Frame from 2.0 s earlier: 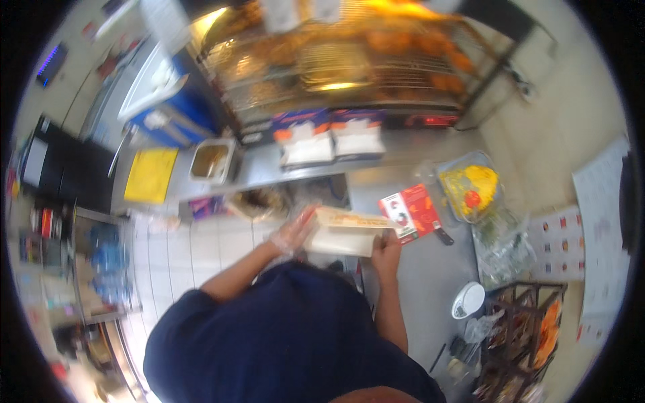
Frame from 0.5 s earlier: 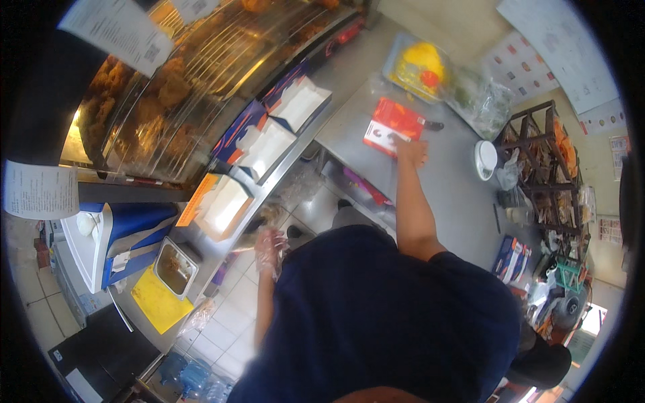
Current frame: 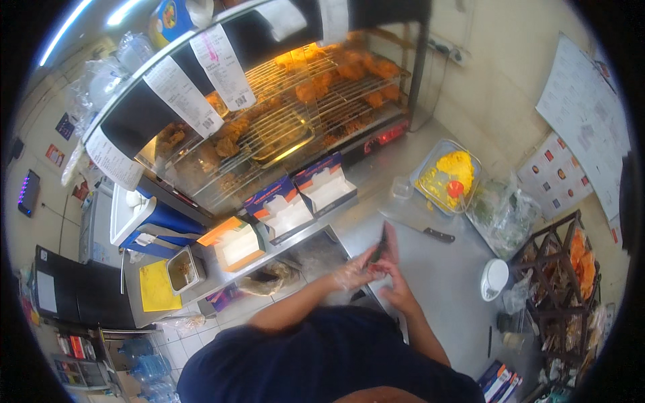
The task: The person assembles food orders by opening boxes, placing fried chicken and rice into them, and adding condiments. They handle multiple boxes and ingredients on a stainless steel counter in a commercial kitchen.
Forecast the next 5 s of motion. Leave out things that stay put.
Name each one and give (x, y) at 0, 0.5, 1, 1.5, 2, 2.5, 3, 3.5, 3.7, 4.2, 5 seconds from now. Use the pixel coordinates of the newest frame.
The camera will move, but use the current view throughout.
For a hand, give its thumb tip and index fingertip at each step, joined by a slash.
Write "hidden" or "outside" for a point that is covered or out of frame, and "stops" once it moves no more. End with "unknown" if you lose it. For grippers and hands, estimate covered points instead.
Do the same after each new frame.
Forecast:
red takeaway box: (384, 249) (419, 263) (381, 281) (351, 273) (318, 254) (366, 232) (402, 281) (411, 282) (434, 278) (421, 275) (421, 275)
wrapped rice ball: hidden hidden hidden hidden hidden (152, 192) (123, 183) (366, 278) (417, 274) (429, 281) (429, 281)
left hand: (383, 273)/(381, 244) (367, 276)/(375, 260) (363, 280)/(365, 274) (317, 276)/(319, 254) (212, 294)/(222, 273) (146, 187)/(144, 176) (121, 192)/(121, 179) (346, 281)/(353, 251) (422, 303)/(438, 276) (322, 274)/(326, 265) (219, 190)/(215, 186)
right hand: (383, 280)/(383, 263) (447, 256)/(433, 237) (358, 303)/(357, 298) (389, 271)/(383, 254) (358, 241)/(355, 237) (373, 257)/(386, 246) (408, 305)/(416, 298) (432, 299)/(441, 285) (442, 305)/(449, 294) (300, 209)/(309, 188) (299, 129)/(318, 107)

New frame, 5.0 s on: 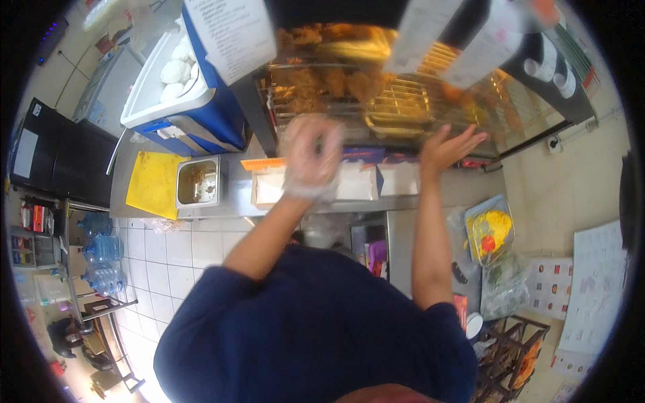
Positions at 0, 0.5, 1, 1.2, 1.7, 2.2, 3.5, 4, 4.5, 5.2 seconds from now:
red takeaway box: (460, 308) (460, 308) (460, 308) (460, 308) (460, 308) (460, 308) (460, 326) (461, 315) (462, 312) (459, 319)
fried chicken piece: (336, 82) (336, 82) (353, 83) (355, 95) (363, 106) (387, 237) (438, 327) stops
small dark condiment cup: hidden hidden hidden hidden hidden hidden (453, 348) (440, 318) (445, 326) (445, 327)
sliding glass warmer door: (338, 91) (412, 107) (475, 109) (475, 116) (472, 120) (334, 72) stops
left hand: (335, 134)/(329, 125) (306, 140)/(302, 133) (369, 95)/(359, 73) (362, 100)/(348, 83) (344, 118)/(344, 105) (368, 239)/(378, 214) (460, 302)/(457, 290) (461, 308)/(457, 294) (462, 301)/(459, 290) (460, 296)/(458, 291)
right hand: (435, 122)/(465, 118) (381, 110)/(409, 92) (408, 118)/(449, 113) (410, 143)/(437, 134) (415, 118)/(437, 109) (364, 196)/(377, 183) (449, 344)/(447, 351) (438, 313)/(435, 321) (451, 323)/(447, 333) (449, 319)/(446, 326)

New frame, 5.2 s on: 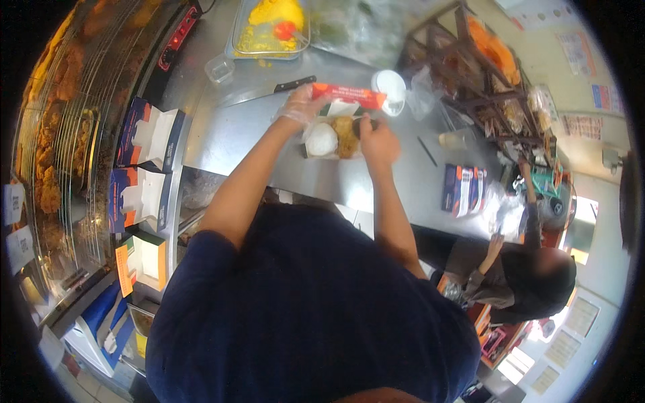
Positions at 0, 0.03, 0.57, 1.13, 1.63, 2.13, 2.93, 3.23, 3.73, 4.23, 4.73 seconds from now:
red takeaway box: (339, 122) (338, 122) (376, 134) stops
small dark condiment cup: (362, 127) (376, 121) (408, 139) hidden hidden (416, 116) stops
paper order receipt: hidden hidden hidden hidden outside (389, 168) (373, 185) stops
left hand: (333, 90)/(328, 88) (333, 92)/(328, 90) (319, 118)/(303, 107) (262, 137)/(264, 134) (247, 132)/(251, 129) (375, 165)/(379, 150) (381, 168)/(380, 161) (373, 197)/(381, 176) (370, 202)/(374, 166) (367, 201)/(371, 167) (365, 200)/(368, 164)
right hand: (358, 113)/(370, 118) (359, 113)/(370, 118) (406, 127)/(416, 133) outside outside (393, 180)/(395, 186) (372, 193)/(385, 189) (374, 210)/(389, 207) (384, 178)/(386, 176) (376, 184)/(376, 182) (378, 184)/(380, 182)

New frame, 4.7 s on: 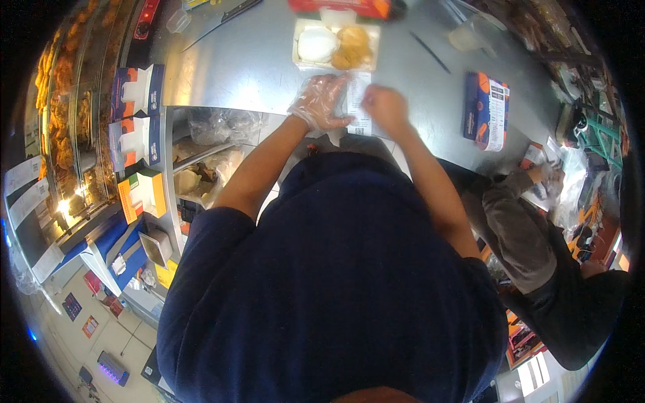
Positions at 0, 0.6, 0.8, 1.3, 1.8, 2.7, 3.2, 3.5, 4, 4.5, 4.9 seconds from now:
wrapped rice ball: hidden hidden hidden hidden hidden hidden hidden (89, 247) (90, 239) (137, 102) (154, 93)
wrapped rice ball: hidden hidden hidden hidden hidden hidden hidden (115, 250) (109, 268) (104, 290) (153, 176)
left hand: (349, 120)/(347, 76) (348, 121)/(349, 82) (352, 126)/(357, 94) (348, 128)/(351, 105) (251, 158)/(246, 151) (134, 230)/(133, 231) (97, 260)/(99, 267) (107, 245)/(107, 247) (111, 240)/(105, 243) (100, 295)/(98, 282) (142, 173)/(151, 167)
right hand: (369, 101)/(373, 99) (409, 85)/(413, 87) (416, 82)/(419, 85) unknown

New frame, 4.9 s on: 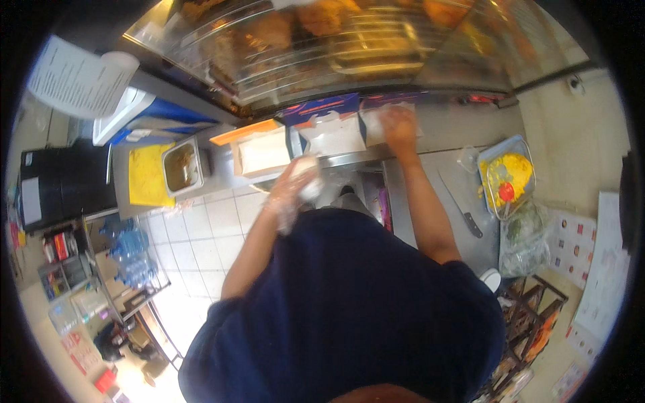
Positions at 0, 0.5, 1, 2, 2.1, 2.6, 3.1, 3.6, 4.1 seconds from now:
wrapped rice ball: (307, 178) (323, 130) (315, 140) (315, 140) (315, 140) (315, 140) (315, 140) (315, 140) hidden
breaded chicken cutlet: hidden hidden hidden hidden hidden hidden (503, 54) (196, 227) (168, 172)
sliding glass warmer door: (474, 45) (474, 45) (499, 50) (378, 49) (376, 39) (407, 58) (407, 58) hidden hidden
left hand: (310, 167)/(308, 158) (323, 153)/(298, 149) (309, 168)/(301, 157) (465, 166)/(475, 143) (511, 124)/(522, 103) outside (478, 24)/(495, 36) (180, 223)/(188, 209) (174, 169)/(168, 163)
right hand: (373, 122)/(383, 115) (317, 128)/(334, 117) (475, 74)/(492, 71) (417, 58)/(440, 56) (412, 57)/(439, 55) (416, 105)/(421, 98) (444, 140)/(444, 136) (471, 194)/(476, 194) (456, 233)/(465, 233)

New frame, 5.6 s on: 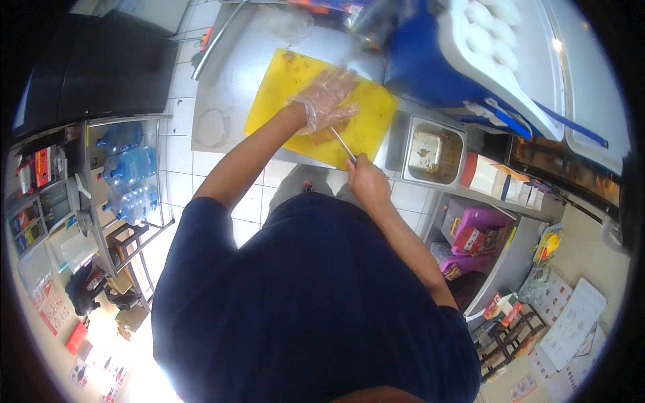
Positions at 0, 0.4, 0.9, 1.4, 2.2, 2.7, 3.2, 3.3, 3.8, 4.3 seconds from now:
breaded chicken cutlet: (328, 132) (328, 132) (328, 132) (328, 132) (328, 132) (349, 102) (373, 144) (410, 178) (520, 194) (526, 192)
black-handled kitchen knife: (345, 146) (341, 130) (349, 124) (316, 134) (331, 125) (356, 138) (396, 182) (433, 221) (525, 232) (534, 259)
left hand: (351, 110)/(356, 82) (356, 93)/(358, 63) (378, 86)/(376, 55) (334, 94)/(330, 65) (289, 127)/(284, 89) (350, 136)/(363, 102) (385, 153)/(379, 114) (417, 184)/(417, 148) (513, 204)/(520, 185) (514, 218)/(520, 197)
right hand: (346, 163)/(359, 166) (346, 155)/(360, 161) (356, 149)/(368, 155) (329, 159)/(343, 163) (349, 165)/(358, 165) (352, 154)/(356, 155) (377, 183)/(375, 181) (408, 214)/(404, 209) (503, 223)/(496, 226) (499, 264)/(494, 265)

